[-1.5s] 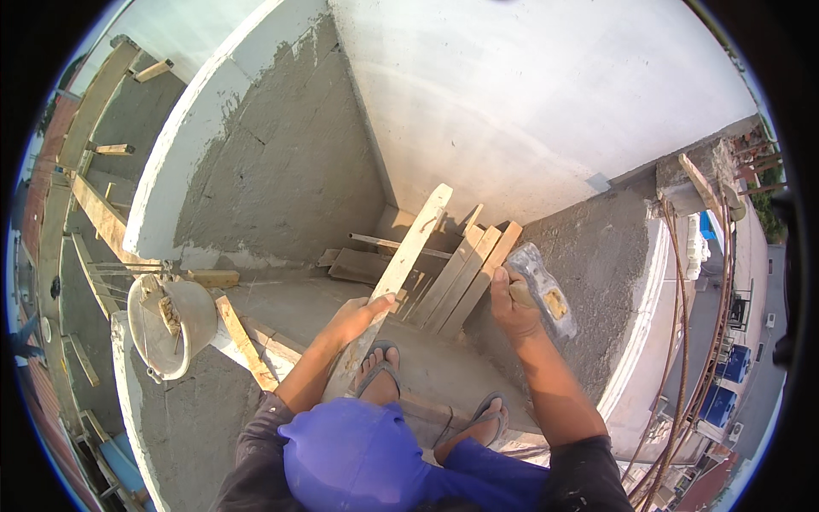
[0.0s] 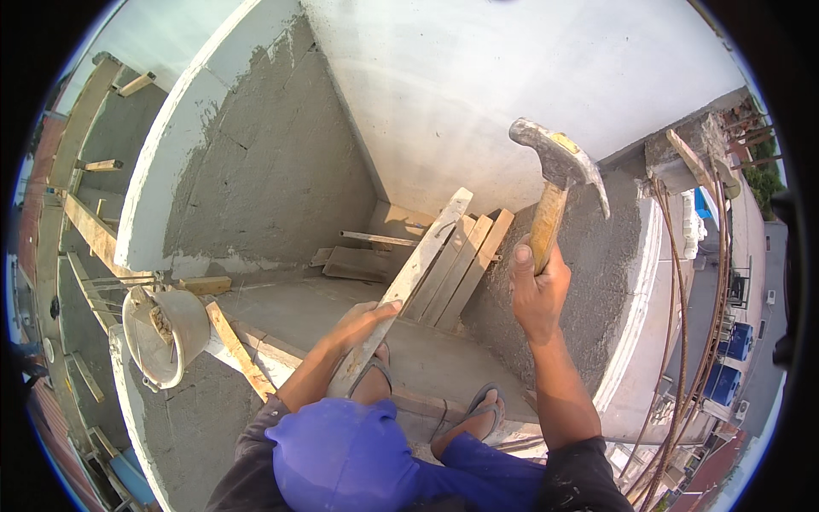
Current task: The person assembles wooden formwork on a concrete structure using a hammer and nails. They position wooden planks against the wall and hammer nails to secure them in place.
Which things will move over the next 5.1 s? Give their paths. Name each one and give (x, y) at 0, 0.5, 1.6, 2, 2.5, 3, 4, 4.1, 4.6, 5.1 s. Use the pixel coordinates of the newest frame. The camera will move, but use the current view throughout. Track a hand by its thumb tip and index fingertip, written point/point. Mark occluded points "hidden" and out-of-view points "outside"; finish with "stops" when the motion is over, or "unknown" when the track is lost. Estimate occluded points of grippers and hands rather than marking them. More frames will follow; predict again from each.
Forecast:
claw hammer with wooden handle: (552, 198) (666, 302) (474, 239) (473, 232) (467, 242) (484, 225) (543, 214) (567, 284) (483, 233) (568, 364)
long pale wooden plank: (403, 287) (398, 274) (400, 271) (409, 266) (393, 278) (402, 274) (397, 272) (398, 267) (401, 261) (389, 259)
left hand: (398, 306)/(391, 321) (391, 290)/(389, 309) (391, 289)/(389, 303) (397, 293)/(390, 306) (390, 299)/(378, 305) (392, 298)/(391, 313) (386, 292)/(386, 309) (387, 293)/(386, 308) (392, 290)/(382, 303) (375, 281)/(366, 296)
right hand: (514, 262)/(514, 263) (584, 289)/(567, 280) (488, 268)/(502, 272) (487, 258)/(501, 260) (483, 278)/(495, 276) (483, 258)/(495, 263) (503, 265)/(504, 256) (503, 263)/(504, 253) (488, 264)/(501, 269) (568, 387)/(565, 397)

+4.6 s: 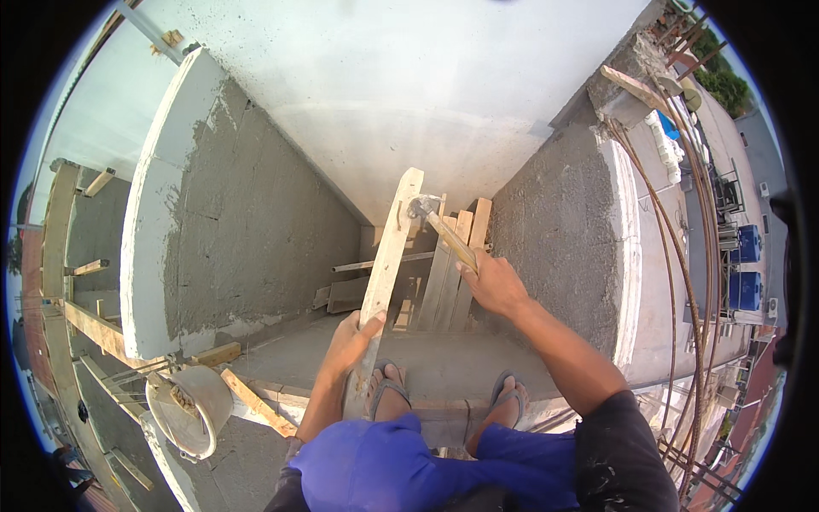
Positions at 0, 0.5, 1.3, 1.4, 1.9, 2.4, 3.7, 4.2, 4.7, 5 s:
claw hammer with wooden handle: (447, 234) (576, 330) (625, 350) stops
long pale wooden plank: (380, 284) (367, 286) (394, 252) (396, 246) (413, 288) (417, 326) (409, 326) (439, 348) (542, 268) (540, 270)
metal pincer pliers: hidden (573, 410) (550, 426) (547, 429) (563, 419) (511, 294) (500, 293) (534, 370) (547, 434) (532, 435)
left hand: (379, 313)/(376, 327) (359, 311)/(358, 326) (341, 297)/(345, 309) (348, 292)/(352, 299) (407, 319)/(386, 319) (419, 361)/(387, 343) (410, 359)/(379, 338) (430, 378)/(414, 334) (542, 327)/(552, 326) (542, 310)/(545, 314)
right hand: (459, 262)/(475, 262) (583, 352)/(584, 362) (544, 412)/(557, 425) (535, 418)/(546, 431) (557, 419)/(548, 422) (529, 316)/(516, 290) (512, 317)/(502, 285) (539, 393)/(535, 374) (542, 453)/(537, 460) (521, 456)/(523, 456)

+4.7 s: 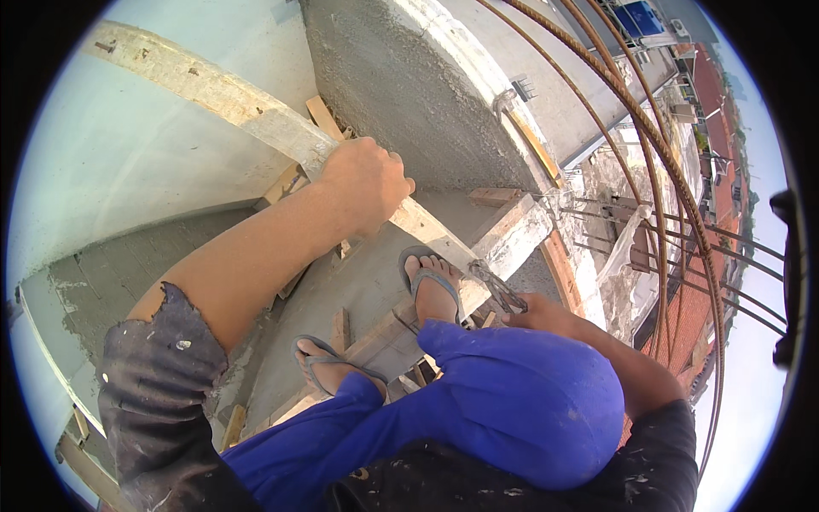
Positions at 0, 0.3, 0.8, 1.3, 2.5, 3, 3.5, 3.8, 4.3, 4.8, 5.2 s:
claw hammer with wooden handle: (527, 133) (527, 133) (527, 133) (527, 133) (527, 133) (522, 127) (521, 269) (542, 288) (502, 274) (518, 246) (478, 270)
long pale wooden plank: (314, 151) (320, 150) (303, 194) (283, 245) (304, 260) (326, 246) (324, 227) (325, 223) (331, 221) (316, 213) (331, 140)
metal pincer pliers: (498, 288) (491, 290) (487, 289) (502, 265) (565, 292) (570, 285) (576, 276) stops
left hand: (370, 205)/(386, 190) (360, 184)/(372, 182) (330, 223)/(354, 202) (301, 261)/(311, 229) (295, 277)/(306, 245) (347, 265)/(361, 234) (356, 244)/(369, 220) (356, 241)/(368, 217) (359, 237)/(370, 213) (365, 235)/(383, 215) (389, 196)/(411, 186)
right hand: (503, 318)/(507, 322) (493, 323)/(499, 316) (491, 317)/(478, 301) (506, 281)/(496, 282) (561, 273)/(576, 274) (533, 169)/(544, 151) (503, 290)/(510, 295) (507, 302)/(509, 306) (508, 305)/(514, 309) (512, 270)/(518, 263) (481, 312)/(481, 287)

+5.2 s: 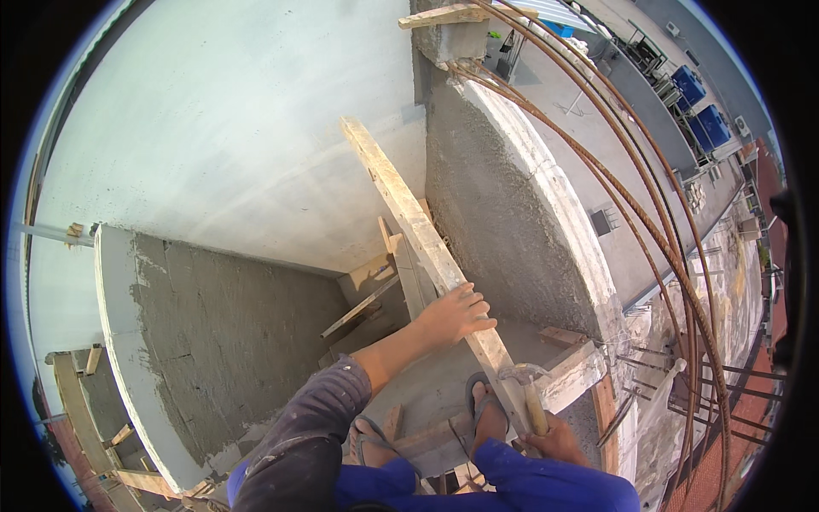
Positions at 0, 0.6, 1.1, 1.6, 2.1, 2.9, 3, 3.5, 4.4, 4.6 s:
claw hammer with wooden handle: (532, 402) (557, 378) (583, 378) (569, 426) (569, 409) (553, 405) (551, 402) (539, 395) (566, 375) (533, 395)
long pale wooden plank: (439, 262) (507, 233) (520, 209) (524, 217) (510, 226) (510, 212) (510, 211) (504, 225) stops
left hand: (475, 323)/(495, 319) (532, 277)/(506, 265) (527, 215)/(499, 207) (527, 208)/(501, 197) (507, 208)/(498, 201) (517, 221)/(495, 210) (514, 221)/(496, 210) (507, 218)/(490, 203) (506, 211)/(493, 203) (507, 210)/(493, 202)
right hand: (524, 438)/(530, 417) (545, 408)/(560, 383) (560, 407)/(576, 389) (550, 447)/(560, 438) (553, 432)/(559, 423) (549, 432)/(555, 417) (548, 431)/(555, 415) (542, 427)/(545, 416) (548, 417)/(548, 412) (541, 427)/(541, 421)

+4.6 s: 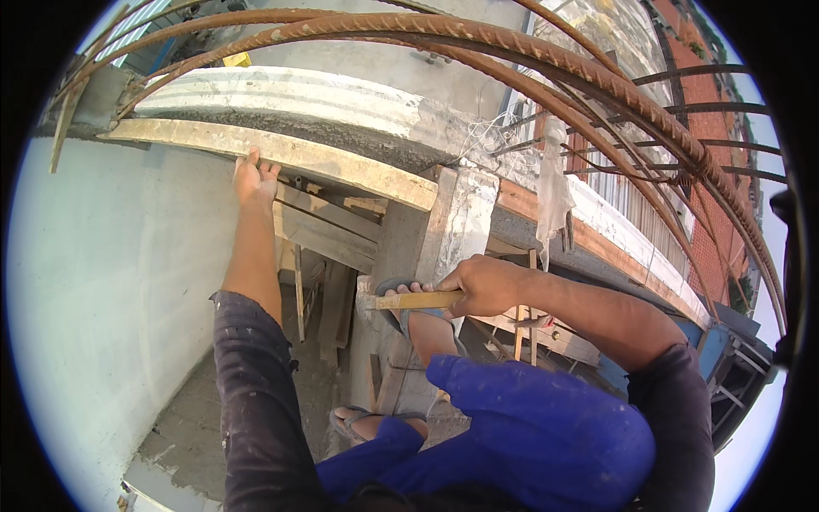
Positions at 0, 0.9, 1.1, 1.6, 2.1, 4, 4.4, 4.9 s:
claw hammer with wooden handle: (409, 301) (409, 265) (431, 224) (418, 276) (421, 230) (392, 319) (397, 320) (431, 211)
left hand: (255, 148)/(246, 151) (278, 138)/(272, 140) (291, 142)/(284, 143) stops
right hand: (457, 315)/(459, 302) (454, 281)/(451, 275) (453, 256)/(453, 242) (454, 285)/(459, 275) (450, 262)/(458, 252) (446, 312)/(439, 295) (447, 316)/(447, 306) (457, 244)/(461, 238)

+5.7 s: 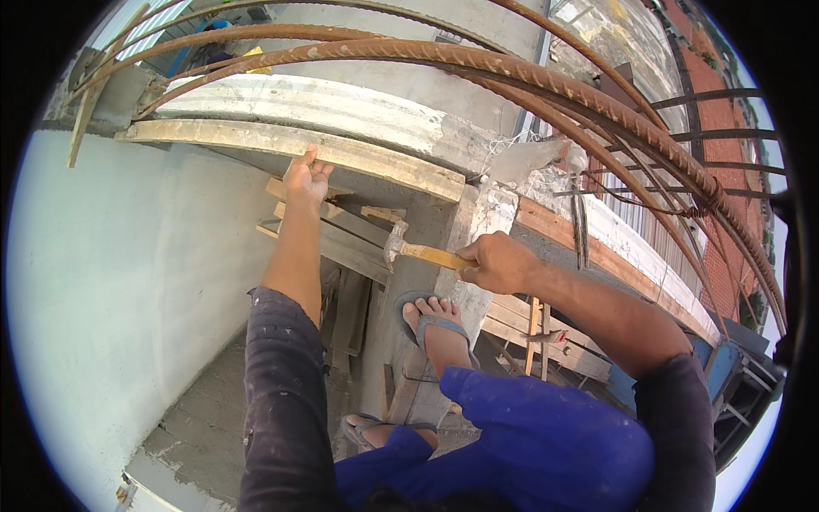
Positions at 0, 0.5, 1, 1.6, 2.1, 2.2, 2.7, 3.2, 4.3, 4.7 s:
claw hammer with wooden handle: (430, 255) (452, 213) (443, 236) (457, 226) (444, 250) (441, 255) (392, 91) outside outside outside
long pale wooden plank: (298, 143) (297, 143) (299, 142) (300, 144) (301, 142) (289, 138) (239, 147) stops
left hand: (313, 147)/(311, 147) (310, 148)/(310, 148) (311, 146)/(312, 144) (309, 147)/(309, 147) (319, 144)/(313, 147) (324, 142)/(315, 151) (343, 177)/(334, 167) (324, 417)/(320, 400) (378, 437)/(371, 457) (384, 434)/(378, 461)
right hand: (467, 267)/(471, 259) (470, 254)/(471, 243) (473, 264)/(475, 256) (479, 260)/(484, 250) (474, 275)/(480, 264) (468, 280)/(477, 264) (466, 166)/(486, 131) outside/(543, 5) (463, 69)/(474, 52) (460, 67)/(483, 47)

